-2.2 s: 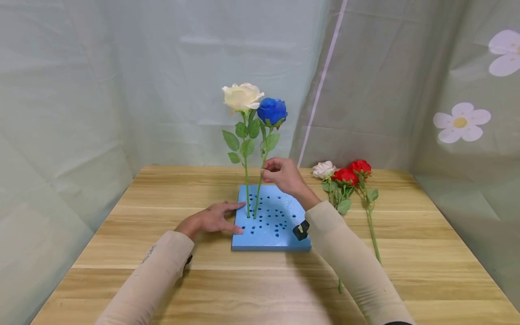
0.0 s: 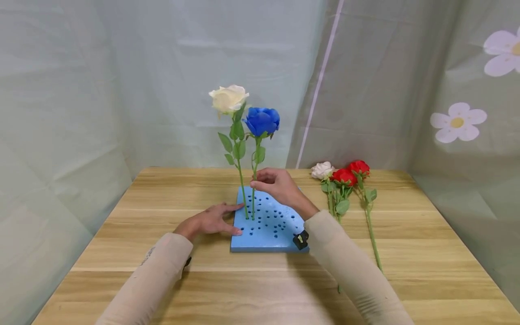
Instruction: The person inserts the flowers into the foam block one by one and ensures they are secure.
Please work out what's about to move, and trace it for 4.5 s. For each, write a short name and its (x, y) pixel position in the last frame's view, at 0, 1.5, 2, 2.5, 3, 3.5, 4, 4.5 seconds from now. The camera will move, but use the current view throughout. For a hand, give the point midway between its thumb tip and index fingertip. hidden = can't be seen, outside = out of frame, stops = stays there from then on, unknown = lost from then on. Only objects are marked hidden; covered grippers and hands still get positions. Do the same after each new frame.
right hand: (243, 182) (295, 187) (310, 189) (320, 192) (320, 195) (323, 198) (320, 204) (317, 206)

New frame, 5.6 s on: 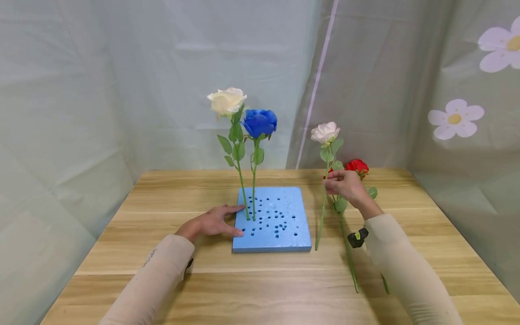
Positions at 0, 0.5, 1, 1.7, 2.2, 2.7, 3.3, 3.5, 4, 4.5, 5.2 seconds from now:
pale pink rose: (328, 162) (320, 152) (318, 142) (311, 137) (302, 136) (296, 136) (288, 136) (284, 136) (279, 136) (274, 139) (273, 145)
right hand: (316, 181) (309, 172) (306, 165) (300, 161) (288, 162) (283, 161) (275, 161) (271, 161) (265, 162) (260, 166) (256, 174)

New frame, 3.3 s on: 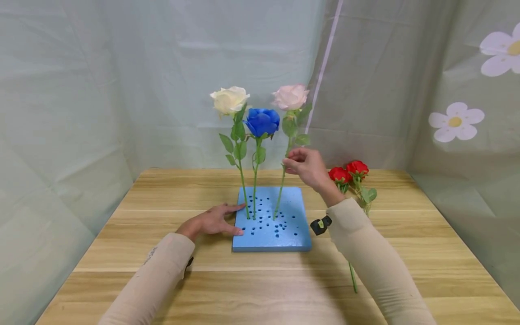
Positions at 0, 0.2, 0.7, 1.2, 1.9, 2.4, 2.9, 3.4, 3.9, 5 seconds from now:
pale pink rose: (290, 135) (286, 136) (282, 136) (277, 139) (275, 145) (285, 147) (290, 151) (283, 152) (273, 153) (278, 151)
right hand: (276, 161) (272, 161) (267, 161) (262, 165) (258, 174) (265, 173) (267, 178) (263, 180) stops

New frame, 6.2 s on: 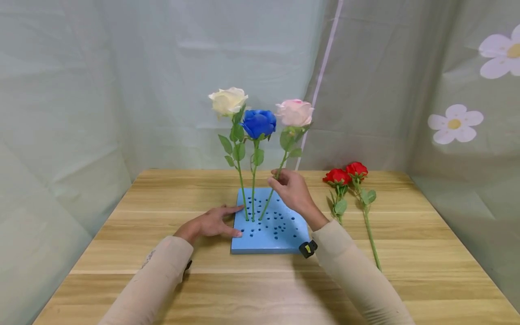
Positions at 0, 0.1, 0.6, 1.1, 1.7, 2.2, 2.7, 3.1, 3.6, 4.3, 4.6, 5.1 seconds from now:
pale pink rose: (288, 148) (290, 147) (281, 145) (293, 147) (288, 145) (288, 137) (286, 138) (281, 140) (273, 151) stops
right hand: (260, 177) (262, 178) (261, 182) (266, 184) (261, 186) (264, 179) (265, 182) (262, 185) (260, 189) stops

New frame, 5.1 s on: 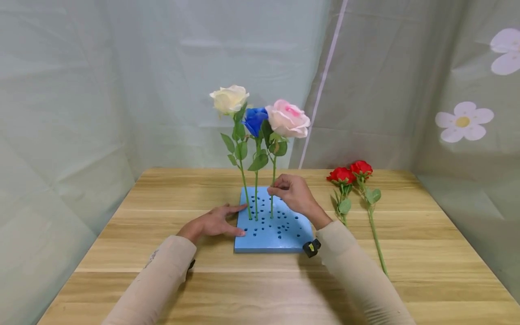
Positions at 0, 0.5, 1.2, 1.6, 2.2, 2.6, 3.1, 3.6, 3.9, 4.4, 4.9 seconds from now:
right hand: (261, 191) (261, 187) (261, 188) (260, 190) (259, 187) (260, 188) (279, 188) (306, 193) (320, 194) (336, 198) (338, 210)

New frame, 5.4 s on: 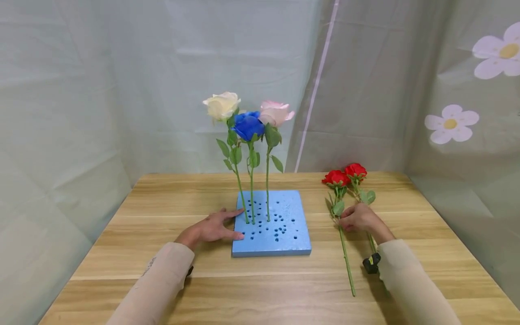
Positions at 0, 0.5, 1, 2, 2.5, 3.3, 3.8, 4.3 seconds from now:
long-stemmed red rose: (337, 209) (336, 210) (335, 201) (332, 161) (321, 145) (311, 128) (303, 125) (297, 130)
right hand: (331, 223) (329, 227) (326, 216) (318, 180) (306, 168) (293, 158) (284, 157) (278, 164)

